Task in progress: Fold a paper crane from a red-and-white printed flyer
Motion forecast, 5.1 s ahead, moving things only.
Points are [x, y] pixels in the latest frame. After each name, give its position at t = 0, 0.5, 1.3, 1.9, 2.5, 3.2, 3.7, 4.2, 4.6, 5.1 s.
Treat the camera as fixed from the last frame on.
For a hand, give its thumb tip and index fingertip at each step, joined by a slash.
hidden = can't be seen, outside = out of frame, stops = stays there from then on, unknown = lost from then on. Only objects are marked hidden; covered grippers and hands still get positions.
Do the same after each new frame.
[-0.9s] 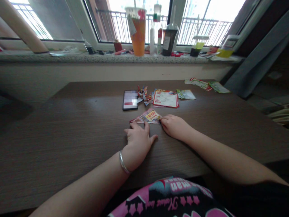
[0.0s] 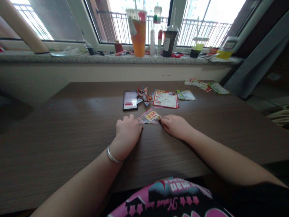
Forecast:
left hand: [141, 126]/[135, 125] [150, 127]/[157, 123] [151, 128]/[156, 121] [137, 129]/[144, 126] [127, 133]/[132, 133] [145, 125]/[149, 117] [147, 126]/[152, 127] [149, 127]/[152, 127] stops
right hand: [163, 124]/[161, 125] [164, 122]/[157, 123] [162, 123]/[157, 120] [163, 123]/[157, 120] [163, 123]/[157, 120] [163, 123]/[157, 121] [159, 129]/[152, 127] [165, 125]/[162, 127] [171, 123]/[168, 127] [175, 122]/[174, 127]

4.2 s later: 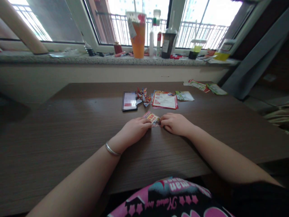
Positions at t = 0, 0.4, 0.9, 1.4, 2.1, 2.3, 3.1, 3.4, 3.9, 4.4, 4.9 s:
red-and-white printed flyer sheet: [153, 119] [154, 120] [154, 121] [154, 120] [157, 129] [157, 129] [158, 130] [155, 127] stops
left hand: [149, 128]/[152, 128] [149, 129]/[152, 129] [148, 129]/[152, 128] [148, 130]/[153, 127] [153, 134]/[158, 131] [150, 130]/[155, 123] [147, 132]/[153, 128] [149, 136]/[153, 127] [149, 140]/[154, 121] [149, 142]/[151, 118] [149, 136]/[146, 111]
right hand: [164, 125]/[162, 127] [170, 123]/[168, 127] [175, 122]/[173, 127] [169, 123]/[165, 124] [162, 125]/[166, 120] [162, 126]/[165, 119] [161, 129]/[160, 124] [161, 140]/[154, 121] [162, 137]/[157, 125] [162, 131]/[161, 127] [164, 127]/[166, 127]

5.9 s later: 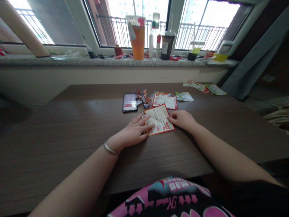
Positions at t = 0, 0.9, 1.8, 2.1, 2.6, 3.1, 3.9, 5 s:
red-and-white printed flyer sheet: [158, 120] [156, 129] [155, 124] [155, 124] [155, 128] [154, 133] [159, 138] [158, 140]
left hand: [147, 135]/[154, 126] [150, 143]/[155, 124] [149, 131]/[151, 130] [149, 130]/[150, 129] [152, 129]/[151, 131] [149, 130]/[153, 122] stops
right hand: [168, 118]/[172, 121] [163, 131]/[155, 128] [163, 137]/[157, 130] [162, 128]/[161, 126] [164, 123]/[165, 125] [164, 127]/[165, 128] [162, 126]/[163, 127] [158, 127]/[158, 128]

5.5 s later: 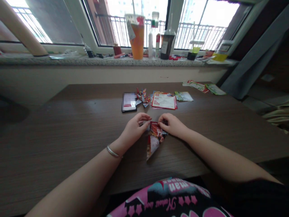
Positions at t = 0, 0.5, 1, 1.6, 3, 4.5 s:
red-and-white printed flyer sheet: [154, 136] [154, 124] [154, 124] [153, 124] [148, 121] [147, 128]
left hand: [150, 123]/[150, 119] [153, 124]/[154, 123] [150, 121]/[151, 122] [151, 120]/[151, 125] [143, 114]/[143, 117] [143, 117]/[144, 118]
right hand: [159, 124]/[160, 125] [160, 120]/[160, 121] [158, 121]/[158, 120] [159, 120]/[159, 122] [161, 115]/[163, 116] [162, 117]/[162, 118]

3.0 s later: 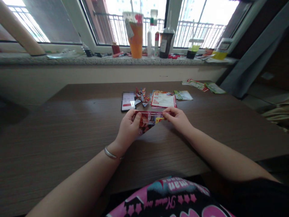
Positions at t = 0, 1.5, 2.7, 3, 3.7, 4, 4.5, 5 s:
red-and-white printed flyer sheet: [147, 120] [147, 127] [150, 130] [149, 132] [149, 131] [149, 131] [149, 128] [149, 128]
left hand: [142, 113]/[143, 116] [143, 117]/[144, 117] [145, 122]/[146, 124] [145, 122]/[145, 124] [145, 121]/[144, 124] [145, 122]/[143, 124] [140, 120]/[139, 122] [140, 120]/[140, 122]
right hand: [161, 114]/[163, 115] [161, 116]/[162, 117] [162, 119]/[158, 120] [159, 125]/[153, 128] [159, 132]/[155, 135] [161, 134]/[156, 136] [158, 130]/[155, 130] [153, 129]/[157, 128]

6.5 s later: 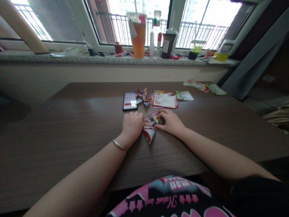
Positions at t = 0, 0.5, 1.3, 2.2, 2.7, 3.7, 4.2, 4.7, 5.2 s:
left hand: [142, 119]/[141, 120] [149, 124]/[149, 125] [154, 131]/[151, 126] [153, 135]/[152, 125] [156, 137]/[153, 123] [155, 139]/[157, 123] stops
right hand: [155, 126]/[158, 120] [155, 127]/[159, 120] [156, 126]/[158, 120] [156, 132]/[156, 119] [156, 137]/[155, 118] [158, 122]/[160, 112] [159, 120]/[160, 112] [159, 118]/[161, 111] [160, 117]/[161, 111]

